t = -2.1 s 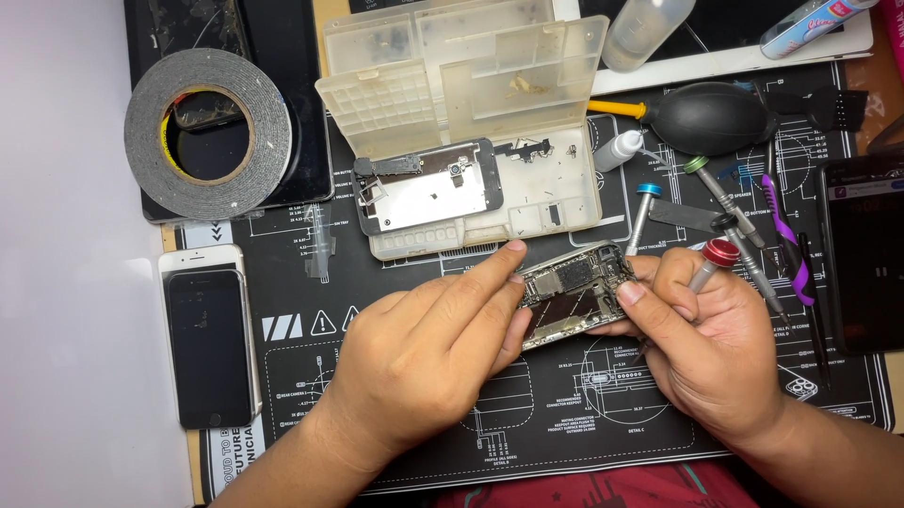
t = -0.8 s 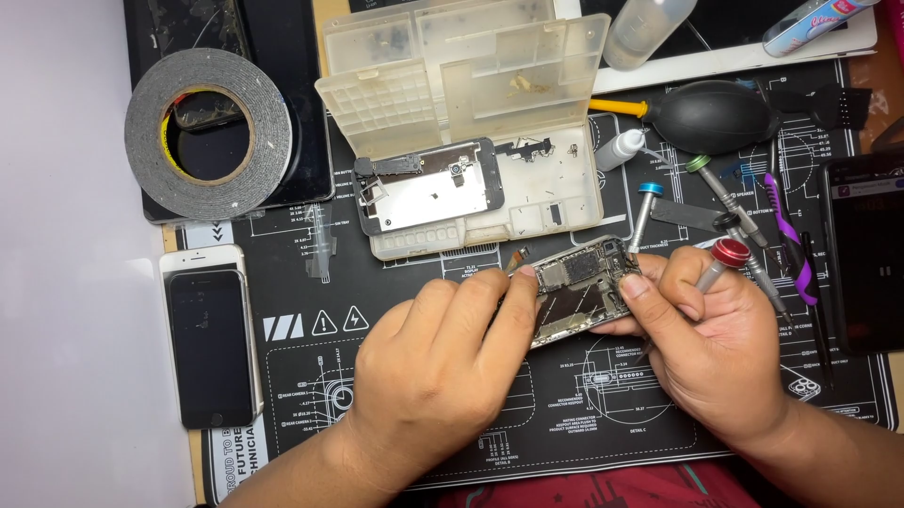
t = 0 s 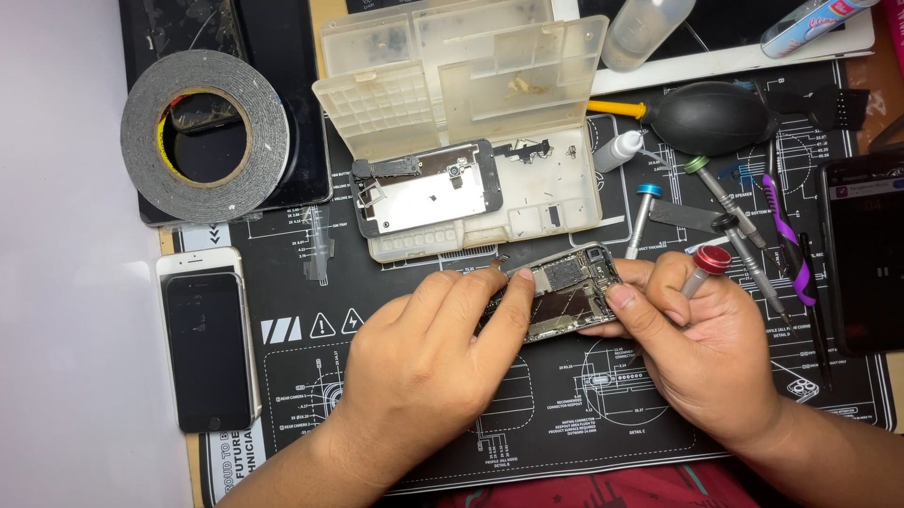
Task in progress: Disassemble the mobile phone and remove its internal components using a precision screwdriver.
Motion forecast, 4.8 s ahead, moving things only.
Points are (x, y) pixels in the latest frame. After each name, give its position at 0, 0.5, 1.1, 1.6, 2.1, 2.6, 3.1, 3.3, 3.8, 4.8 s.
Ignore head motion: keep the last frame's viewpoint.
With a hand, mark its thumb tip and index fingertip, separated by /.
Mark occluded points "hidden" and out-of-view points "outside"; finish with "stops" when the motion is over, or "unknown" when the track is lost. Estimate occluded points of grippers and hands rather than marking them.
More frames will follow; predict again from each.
red-capped precision screwdriver: (689, 288) (692, 293) (687, 285) (700, 284) (712, 278) (718, 285) (721, 286) (720, 285) (712, 285) (711, 288)
left hand: (506, 285)/(524, 277) (526, 291)/(531, 277) (513, 296)/(533, 268) (534, 291)/(536, 261) (493, 293)/(491, 228) (473, 288)/(509, 258) (509, 299)/(514, 275) (513, 303)/(519, 276) (522, 303)/(505, 278) (514, 302)/(519, 277)
right hand: (616, 292)/(670, 329) (618, 296)/(675, 331) (617, 292)/(674, 323) (627, 285)/(683, 321) (641, 278)/(696, 311) (641, 283)/(697, 320) (645, 285)/(700, 322) (645, 283)/(701, 321) (638, 282)/(694, 319) (638, 285)/(691, 321)

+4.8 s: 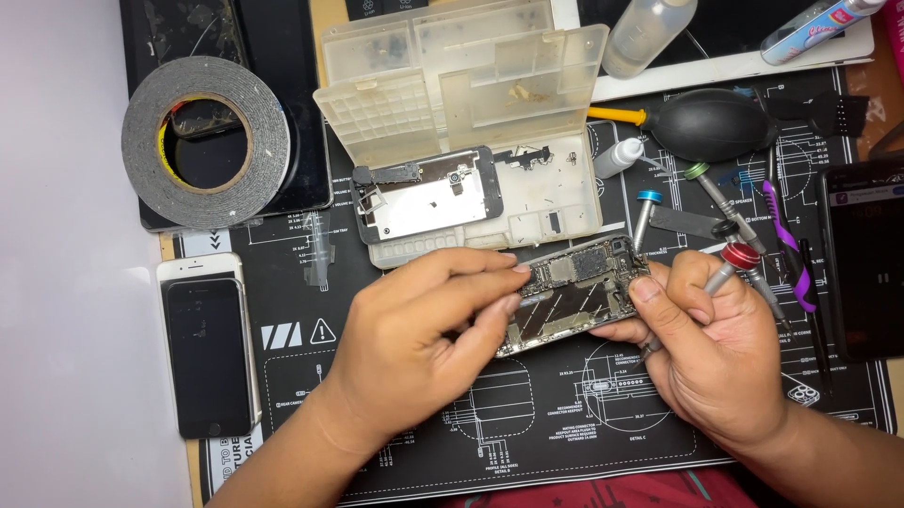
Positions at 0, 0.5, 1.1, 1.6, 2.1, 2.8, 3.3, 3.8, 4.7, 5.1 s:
opened phone chassis with logic board: (559, 298) (559, 313) (561, 317) (561, 322) (561, 316) (557, 314) (567, 317) (582, 334) (574, 343) (578, 342)
red-capped precision screwdriver: (710, 288) (704, 287) (696, 288) (699, 290) (701, 285) (701, 294) (710, 302) (708, 295) (693, 300) (693, 293)
left hand: (514, 302)/(519, 277) (500, 325)/(527, 283) (518, 347)/(532, 291) (510, 350)/(528, 294) (502, 331)/(527, 288) (496, 313)/(521, 278) (506, 321)/(535, 291) (524, 338)/(552, 307) (535, 330)/(548, 307) (530, 323)/(554, 303)
right hand: (638, 285)/(691, 321) (635, 292)/(688, 322) (632, 293)/(675, 322) (634, 297)/(681, 325) (635, 294)/(686, 320) (633, 298)/(685, 329) (642, 309)/(696, 334) (622, 301)/(703, 328) (608, 322)/(683, 332) (603, 313)/(679, 326)

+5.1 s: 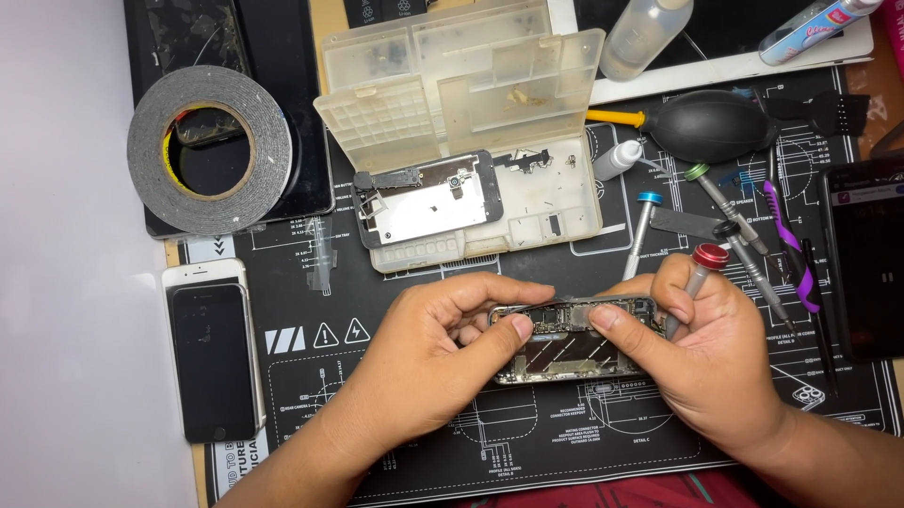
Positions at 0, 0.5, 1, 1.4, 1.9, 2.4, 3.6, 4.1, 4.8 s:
opened phone chassis with logic board: (575, 341) (579, 343) (580, 341) (580, 341) (568, 349) (551, 341) (564, 367) (554, 393) (554, 397)
red-capped precision screwdriver: (689, 292) (686, 285) (691, 287) (692, 290) (682, 306) (686, 288) (666, 295) (663, 299) (681, 375)
left hand: (527, 323)/(551, 302) (484, 284)/(538, 294) (527, 316)/(543, 302) (525, 316)/(545, 300) (557, 346)/(557, 321) (539, 325)/(555, 291) (553, 361)/(529, 356) (554, 375)/(535, 367) (551, 383)/(525, 377)
right hand: (600, 312)/(676, 325) (607, 309)/(673, 317) (604, 307)/(676, 320) (606, 308)/(680, 325) (591, 331)/(669, 335) (638, 320)/(669, 320) (597, 325)/(662, 321) (594, 326)/(656, 327) (583, 334)/(666, 387)

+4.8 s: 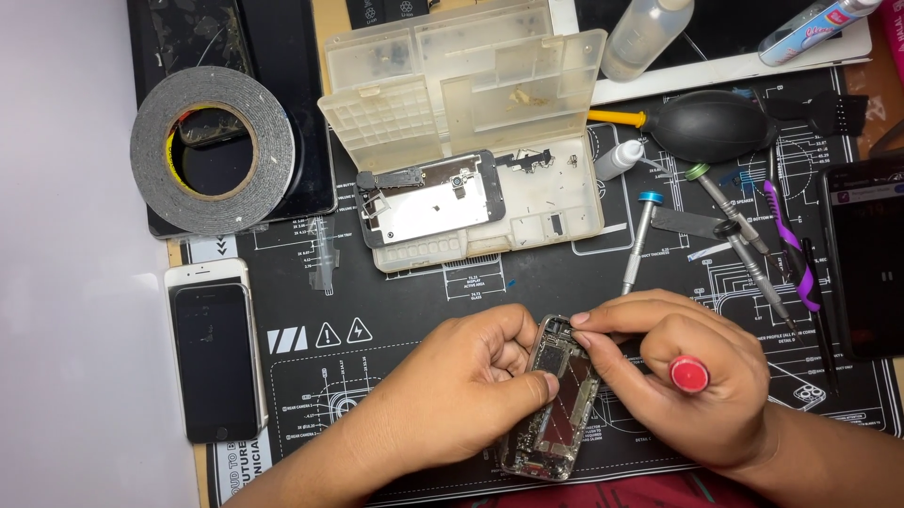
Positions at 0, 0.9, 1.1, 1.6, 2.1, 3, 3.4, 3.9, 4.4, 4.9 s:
opened phone chassis with logic board: (554, 398) (559, 381) (566, 381) (564, 385) (560, 389) (561, 390) (560, 385) (562, 378) (556, 384) (556, 386)
red-capped precision screwdriver: (679, 375) (680, 312) (680, 319) (673, 341) (668, 324) (656, 330) (674, 308) (664, 302) stops
left hand: (551, 384)/(525, 378) (552, 379)/(557, 374) (550, 379)/(557, 375) (548, 379)/(555, 375) (551, 379)/(553, 380) (552, 380)/(542, 384) (556, 377)/(538, 373) stops
right hand: (583, 335)/(665, 387) (594, 335)/(680, 345) (597, 347)/(679, 356) (584, 347)/(670, 368) (595, 339)/(667, 359) (581, 347)/(660, 360) (616, 321)/(670, 345) (593, 332)/(664, 336) (582, 339)/(662, 335) (588, 333)/(668, 332)

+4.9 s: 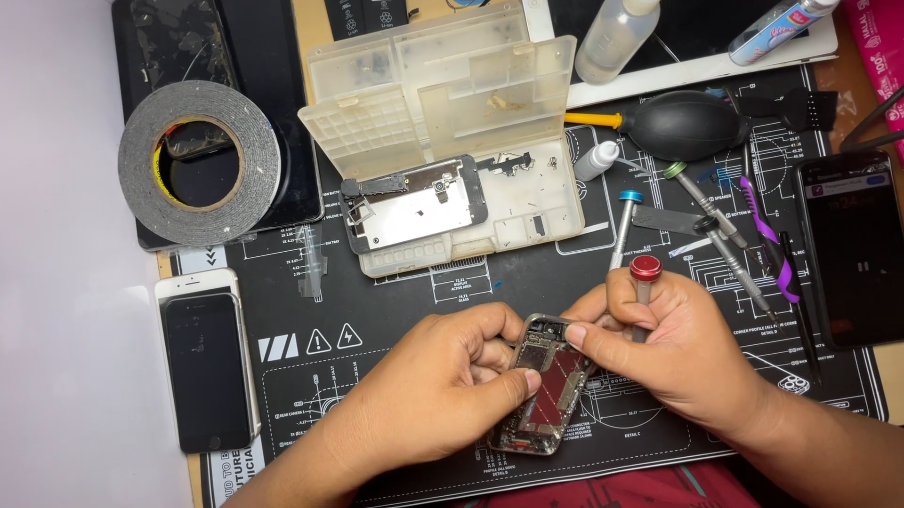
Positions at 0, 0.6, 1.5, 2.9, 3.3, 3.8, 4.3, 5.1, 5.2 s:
opened phone chassis with logic board: (541, 385) (543, 386) (534, 393) (537, 394) (532, 392) (551, 341) (572, 355) (559, 367) (559, 367)
red-capped precision screwdriver: (641, 301) (642, 297) (650, 331) (640, 298) (633, 308) (649, 293) (646, 321) (625, 338) (624, 337)
left hand: (534, 379)/(525, 374) (537, 368)/(511, 376) (536, 373)/(520, 376) (537, 378)/(536, 377) (533, 378)/(532, 378) (532, 336)/(531, 316) (533, 341)/(539, 319) (524, 333)/(525, 327) (525, 333)/(524, 327)
right hand: (572, 332)/(648, 329) (571, 334)/(648, 326) (568, 330)/(652, 358) (576, 348)/(655, 329) (566, 355)/(646, 334) (591, 337)/(650, 329) (563, 363)/(651, 348) (548, 375)/(628, 366) (550, 375)/(630, 366)

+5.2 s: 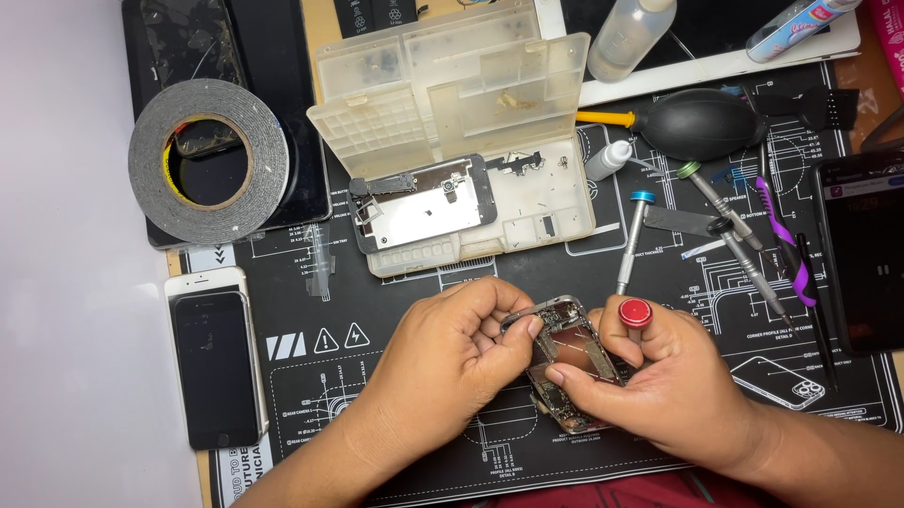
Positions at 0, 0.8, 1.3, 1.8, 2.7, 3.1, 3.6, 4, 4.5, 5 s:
red-capped precision screwdriver: (634, 333) (640, 344) (639, 349) (643, 359) (647, 357) (642, 351) (641, 356) (638, 350) (634, 352) (641, 348)
left hand: (533, 328)/(533, 322) (537, 325)/(532, 314) (539, 324)/(532, 313) (538, 335)/(547, 313) (541, 336)/(549, 330) (531, 319)/(549, 311) (535, 338)/(548, 310) (540, 335)/(520, 306) (532, 325)/(532, 325) (533, 341)/(528, 290)
right hand: (558, 371)/(639, 363) (558, 362)/(643, 378) (557, 367)/(644, 381) stops

